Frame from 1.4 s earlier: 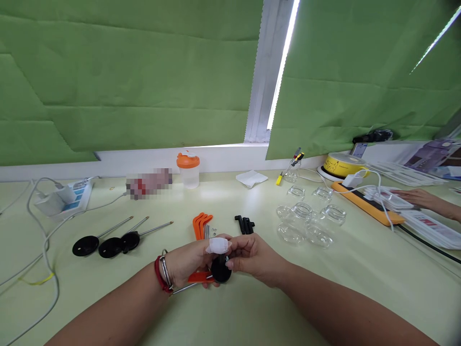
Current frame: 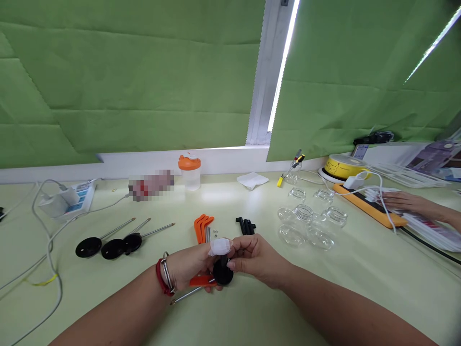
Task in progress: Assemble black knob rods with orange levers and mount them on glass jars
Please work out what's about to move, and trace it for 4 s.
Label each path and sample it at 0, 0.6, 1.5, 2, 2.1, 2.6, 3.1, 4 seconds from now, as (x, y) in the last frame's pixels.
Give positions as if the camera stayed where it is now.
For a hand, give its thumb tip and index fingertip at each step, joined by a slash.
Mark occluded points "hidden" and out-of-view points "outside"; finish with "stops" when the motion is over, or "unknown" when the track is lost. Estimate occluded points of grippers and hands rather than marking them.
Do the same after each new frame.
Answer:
black knob assembly with orange lever: (223, 272) hidden (144, 257) (129, 259) (130, 258) (157, 245) stops
black knob with metal rod: (133, 242) (133, 242) (129, 240) (131, 241) (129, 237) (126, 223) (143, 226) (157, 242)
orange lever: (205, 227) (205, 227) (205, 227) (205, 227) (205, 227) (201, 230) (211, 232) (234, 235)
left hand: (232, 245)/(232, 267) (201, 247)/(233, 220) (143, 235)/(143, 218) (135, 243)/(141, 236) (133, 238)/(138, 233) (133, 223)/(134, 212) (151, 227)/(149, 219) (171, 239)/(175, 227)
right hand: (232, 268)/(229, 260) (242, 249)/(222, 282) (185, 256)/(186, 258) (167, 259)/(168, 255) (165, 258)/(166, 251) (201, 225)/(204, 227) unknown

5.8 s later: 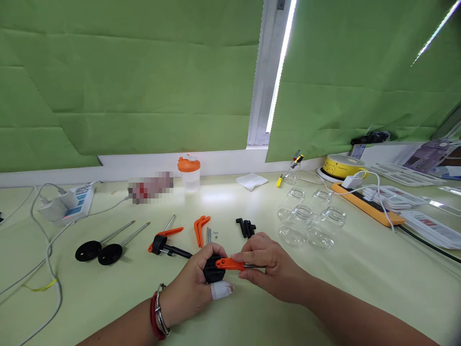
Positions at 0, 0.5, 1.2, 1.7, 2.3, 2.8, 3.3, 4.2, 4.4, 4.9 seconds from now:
black knob with metal rod: (213, 269) (217, 273) (221, 291) (220, 321) (218, 314) (195, 301) (217, 264) (223, 272) (222, 273) (219, 269)
orange lever: (231, 264) (231, 268) (232, 288) (236, 322) (232, 314) (203, 302) (229, 253) (232, 259) (225, 262) (215, 261)
small metal spring: (210, 235) (210, 235) (210, 235) (210, 235) (210, 238) hidden hidden (222, 246) (220, 253) (214, 281)
left hand: (233, 289)/(227, 264) (235, 295)/(229, 262) (226, 276)/(236, 274) (228, 306)/(243, 309) (224, 302)/(238, 306) (202, 273)/(221, 284) (212, 243)/(226, 247) (219, 251)/(229, 264) (219, 252)/(227, 268) (214, 247)/(224, 256)
right hand: (241, 275)/(228, 261) (242, 278)/(228, 266) (242, 292)/(229, 282) (221, 261)/(213, 254) (217, 260)/(220, 265) (213, 310)/(219, 312) unknown

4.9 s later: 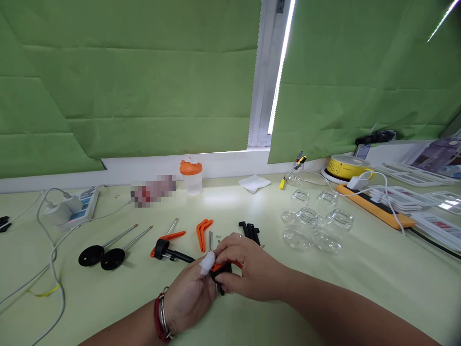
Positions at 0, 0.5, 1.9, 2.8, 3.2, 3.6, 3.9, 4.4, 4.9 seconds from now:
black knob with metal rod: (222, 274) (227, 288) (199, 242) (202, 246) (200, 246) (200, 248) (200, 246) (208, 240) (207, 244)
orange lever: (218, 266) (218, 287) (202, 227) (204, 229) (202, 229) (201, 232) (199, 233) (203, 226) (206, 229)
small metal spring: (217, 287) hidden (210, 253) (213, 256) (212, 255) (212, 255) (210, 255) (215, 253) hidden
black plastic tube piece: (256, 235) (256, 235) (243, 229) (232, 252) (229, 252) (222, 256) (218, 270) (219, 266) (226, 289)
left hand: (216, 251)/(227, 261) (241, 298)/(248, 263) (205, 238)/(208, 237) (219, 258)/(213, 242) (215, 253)/(212, 242) (214, 253)/(204, 230) (221, 282)/(199, 231) (222, 279)/(205, 226) (225, 292)/(222, 232)
right hand: (223, 279)/(214, 273) (233, 301)/(216, 293) (245, 240)/(245, 237) (230, 262)/(228, 254) (231, 258)/(226, 254) (226, 263)/(215, 255) (212, 280)/(213, 266) (214, 276)/(216, 271) (213, 275)/(215, 271)

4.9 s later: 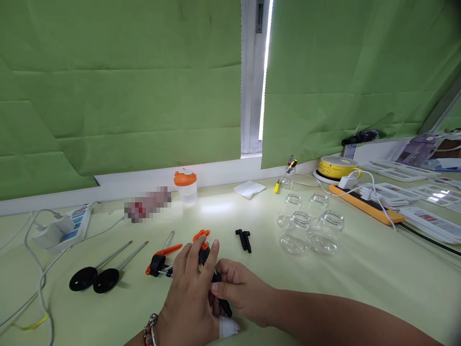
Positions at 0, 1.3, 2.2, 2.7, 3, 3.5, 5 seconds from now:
black knob with metal rod: (204, 257) (210, 267) (210, 296) (211, 296) (210, 296) (211, 298) (211, 299)
orange lever: (202, 241) hidden (187, 315) stops
left hand: (224, 306)/(218, 243) (219, 307)/(225, 256) (214, 279)/(219, 262) (211, 276)/(220, 262) (211, 274)/(220, 265) (217, 276)/(224, 268) (216, 278)/(224, 268)
right hand: (210, 290)/(213, 284) (206, 289)/(212, 304) (226, 264)/(222, 268) (230, 272)/(230, 273) (226, 263)/(223, 265) (219, 285)/(213, 284) (213, 289)/(212, 287)

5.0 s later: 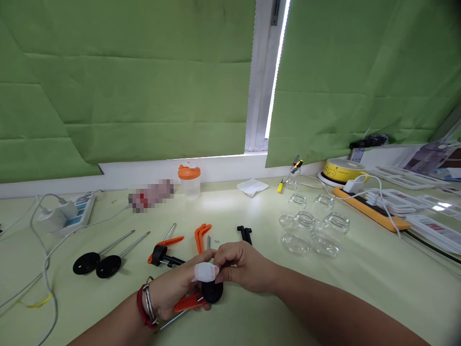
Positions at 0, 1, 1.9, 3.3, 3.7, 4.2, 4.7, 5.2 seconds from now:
left hand: (218, 271)/(226, 261) (217, 268)/(225, 266) (215, 265)/(224, 257) stops
right hand: (215, 282)/(213, 279) (215, 291)/(220, 276) (213, 290)/(223, 275) (214, 289)/(220, 274) (214, 289)/(220, 275) (214, 290)/(216, 272) (213, 288)/(219, 275) (215, 290)/(219, 278)

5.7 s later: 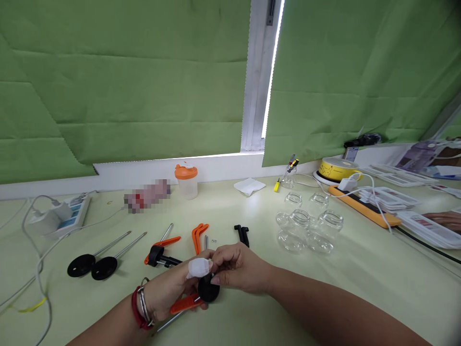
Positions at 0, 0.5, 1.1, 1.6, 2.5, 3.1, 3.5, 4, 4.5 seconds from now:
black knob with metal rod: (209, 288) (209, 289) (208, 290) (209, 290) (208, 285) (208, 286) (208, 286) (207, 265) (204, 272)
left hand: (212, 264)/(222, 268) (212, 263)/(223, 257) (214, 266)/(223, 269) (215, 269)/(225, 258) (215, 269)/(220, 246) (216, 269)/(221, 247) (214, 271)/(221, 249) (225, 315)/(214, 237) (224, 300)/(214, 238)

